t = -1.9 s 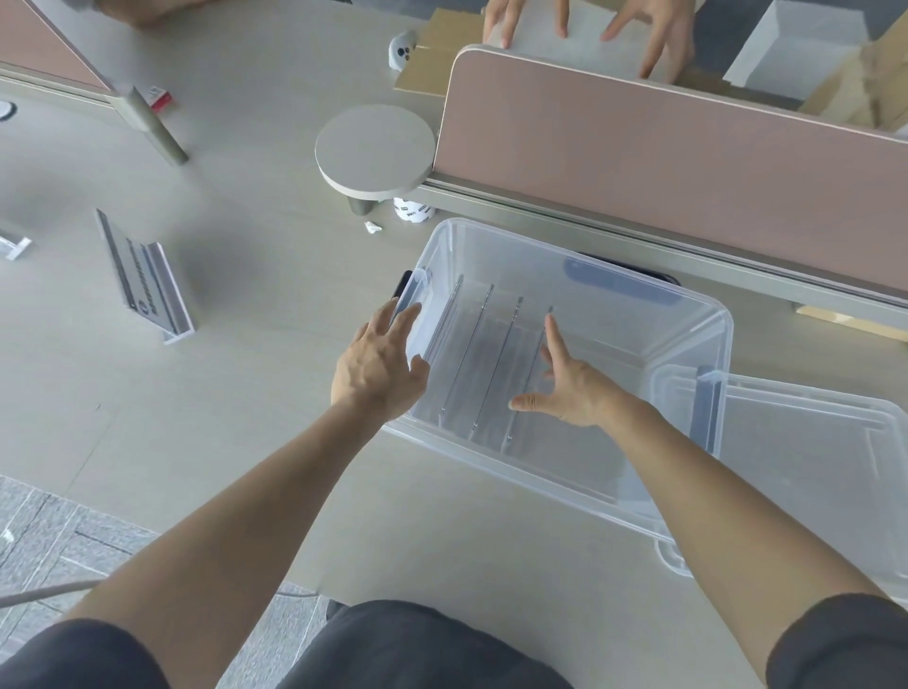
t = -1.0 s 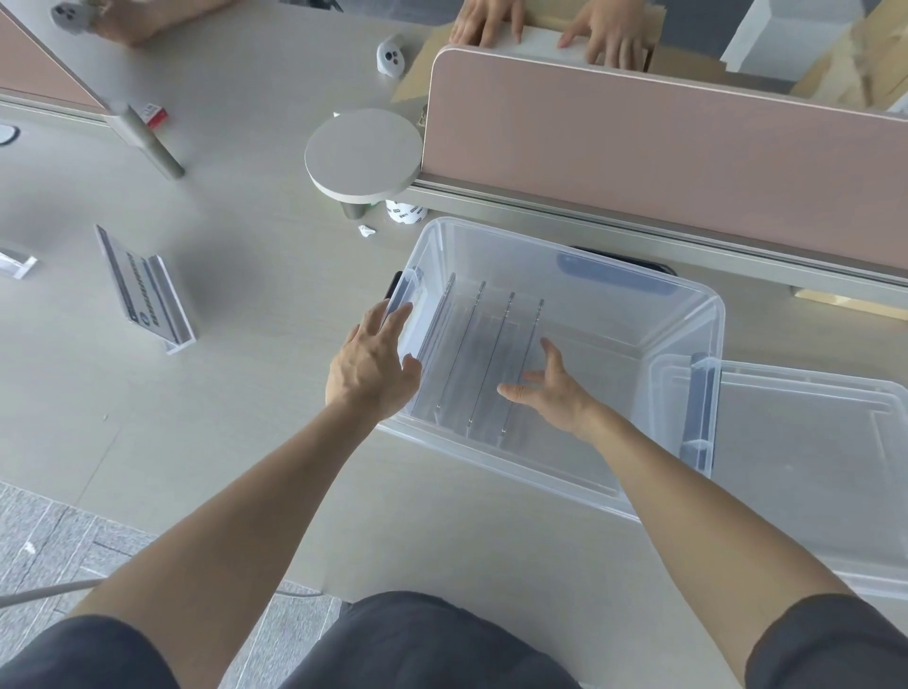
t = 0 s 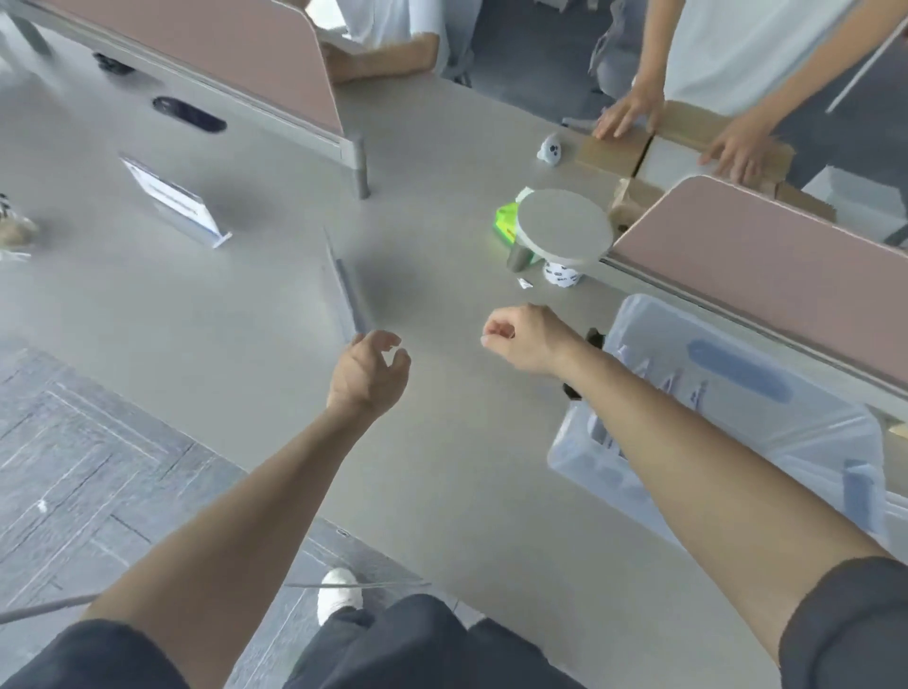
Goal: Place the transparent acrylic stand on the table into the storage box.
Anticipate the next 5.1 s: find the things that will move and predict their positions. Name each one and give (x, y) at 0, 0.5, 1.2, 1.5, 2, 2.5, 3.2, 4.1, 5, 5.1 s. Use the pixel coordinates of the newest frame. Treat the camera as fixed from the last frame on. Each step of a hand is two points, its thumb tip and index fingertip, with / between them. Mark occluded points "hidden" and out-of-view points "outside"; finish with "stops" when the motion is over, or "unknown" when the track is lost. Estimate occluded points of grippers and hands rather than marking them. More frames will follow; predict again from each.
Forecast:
clear acrylic sign stand: (345, 294) (339, 282) (382, 270) (408, 225) (546, 237) (761, 360) (740, 464) (715, 472) (720, 466) (721, 466)
left hand: (399, 353)/(397, 344) (361, 320)/(340, 319) (348, 303)/(347, 308) (369, 269)/(365, 286) (504, 326)/(503, 281) (798, 445)/(700, 429) (628, 410)/(611, 372) (616, 404)/(613, 370) stops
right hand: (485, 340)/(488, 347) (347, 251)/(345, 254) (364, 209)/(396, 189) (377, 156)/(403, 167) (512, 159)/(524, 150) (820, 283)/(801, 296) (770, 409)/(744, 398) (721, 487)/(737, 403) (720, 481)/(736, 395) (719, 480)/(736, 395)

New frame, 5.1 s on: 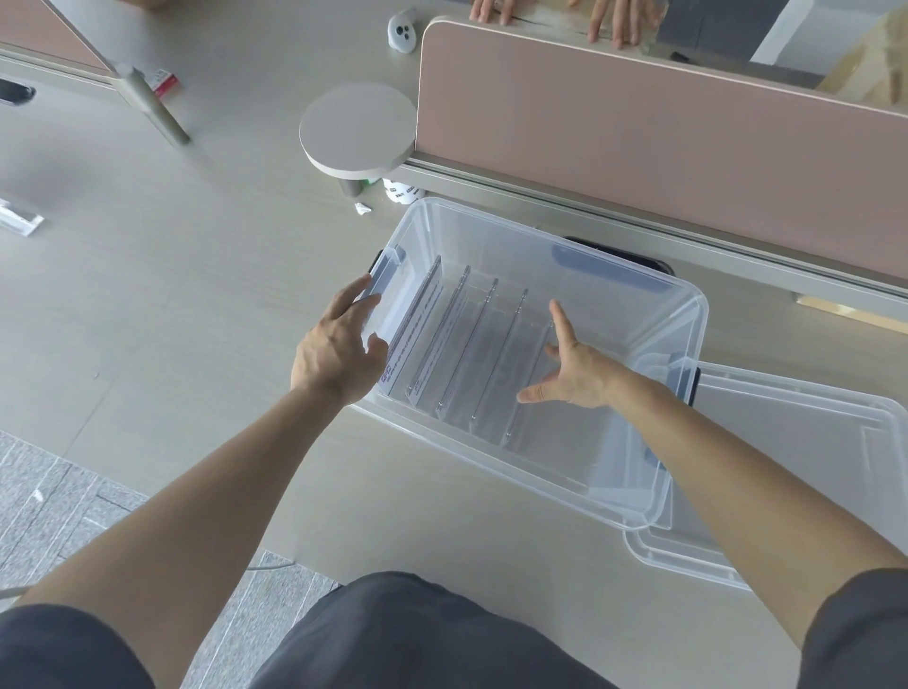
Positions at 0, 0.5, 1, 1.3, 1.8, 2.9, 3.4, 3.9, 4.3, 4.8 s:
clear acrylic sign stand with white and blue card: (18, 217) (18, 217) (18, 217) (18, 217) (18, 217) (18, 217) (32, 204) (56, 202) (96, 188) (189, 153)
left hand: (375, 338)/(378, 298) (359, 318)/(361, 297) (73, 368)/(87, 363) outside outside outside outside outside outside outside
right hand: (513, 401)/(549, 298) (504, 337)/(522, 326) (206, 304)/(209, 299) (55, 279)/(72, 277) outside outside outside outside (19, 135)/(31, 139) (83, 54)/(143, 54)

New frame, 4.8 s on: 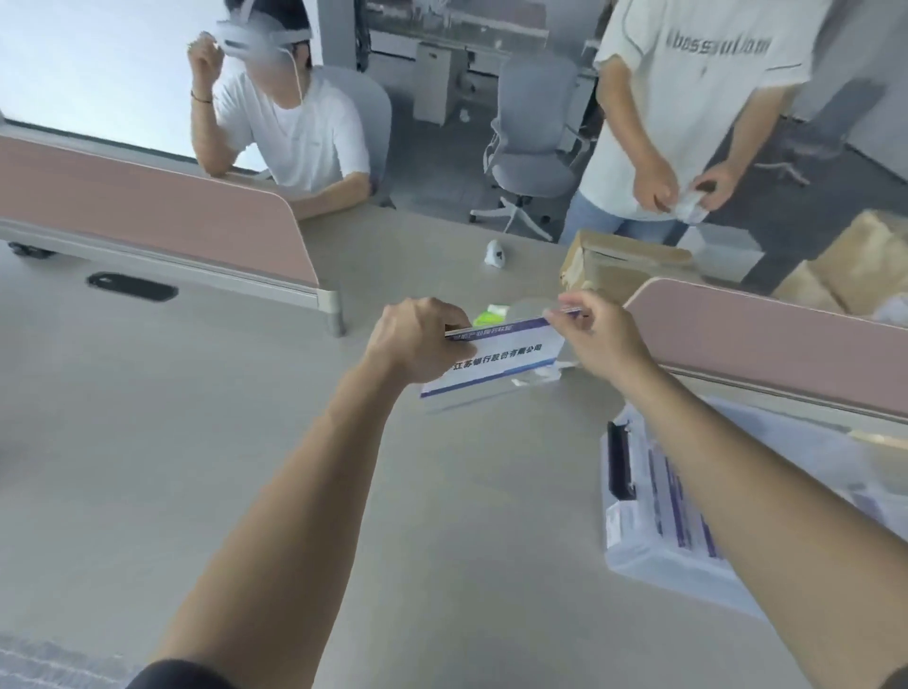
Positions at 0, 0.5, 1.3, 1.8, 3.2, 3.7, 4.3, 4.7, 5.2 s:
clear acrylic sign stand with white and blue card: (492, 358) (699, 386) outside outside (786, 520) stops
left hand: (471, 346)/(466, 340) (677, 400)/(682, 395) outside outside/(870, 491) (841, 569)/(805, 518) (830, 561)/(808, 532) (832, 562)/(805, 532) (865, 504)/(853, 496) outside
right hand: (544, 311)/(555, 307) (741, 327)/(741, 342) outside outside (779, 491)/(755, 458) (767, 491)/(747, 464) (765, 489)/(743, 459) (889, 481)/(870, 463) outside

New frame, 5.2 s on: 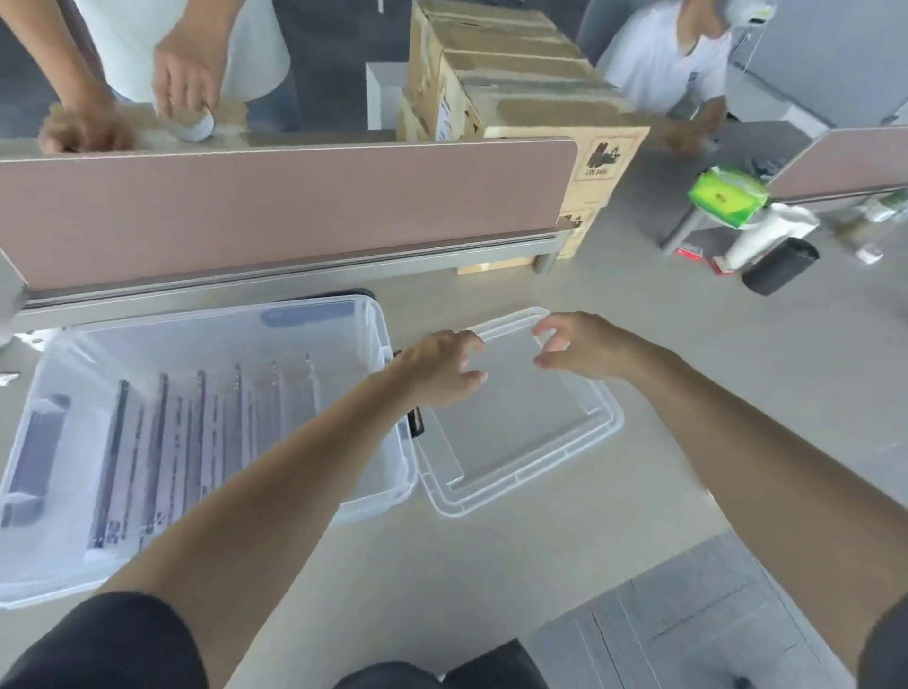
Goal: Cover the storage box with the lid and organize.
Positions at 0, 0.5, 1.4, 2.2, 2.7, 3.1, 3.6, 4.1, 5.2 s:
clear plastic box lid: (508, 409) (505, 407) (508, 411) (593, 363) (599, 445) (630, 380) (507, 348) (212, 430) (208, 434)
left hand: (483, 370)/(480, 343) (454, 363)/(436, 347) (456, 347)/(440, 336) (574, 339)/(542, 321) (561, 496)/(553, 466) (602, 433)/(602, 408) (448, 456)/(444, 424) (114, 581)/(108, 538) (120, 575)/(122, 538)
right hand: (531, 361)/(530, 337) (530, 351)/(519, 320) (525, 351)/(512, 316) (658, 351)/(683, 342) (682, 499)/(678, 477) (722, 445)/(722, 425) (583, 412)/(587, 396) (321, 494)/(339, 470) (303, 528)/(319, 495)

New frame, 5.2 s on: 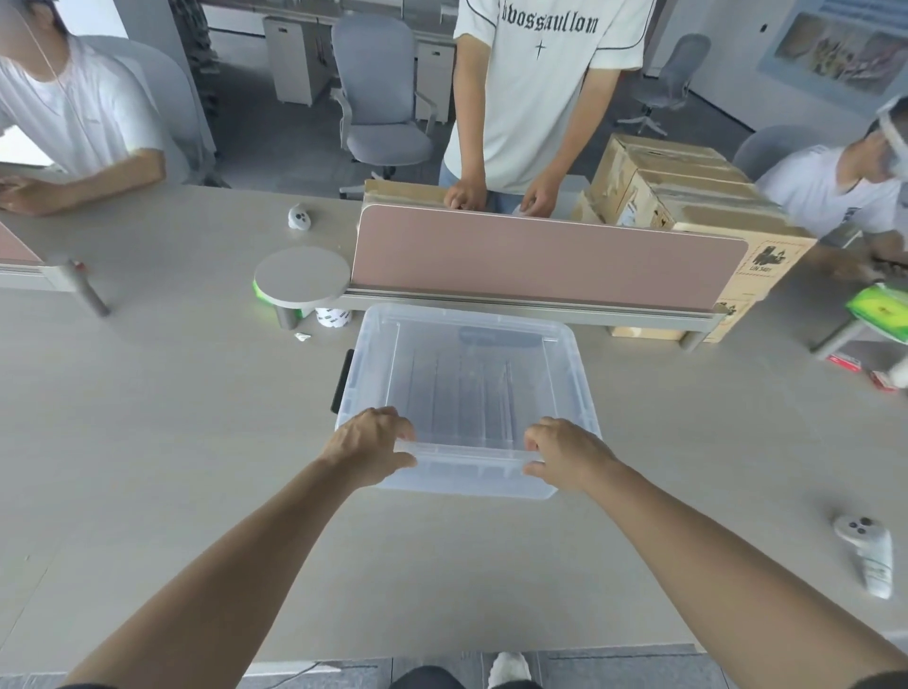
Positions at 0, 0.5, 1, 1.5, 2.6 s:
left hand: (414, 452)/(413, 432) (435, 405)/(423, 366) (466, 359)/(459, 326) (467, 357)/(457, 326) (433, 361)/(341, 359)
right hand: (522, 463)/(531, 447) (509, 414)/(516, 378) (473, 368)/(480, 335) (477, 364)/(481, 336) (518, 356)/(579, 361)

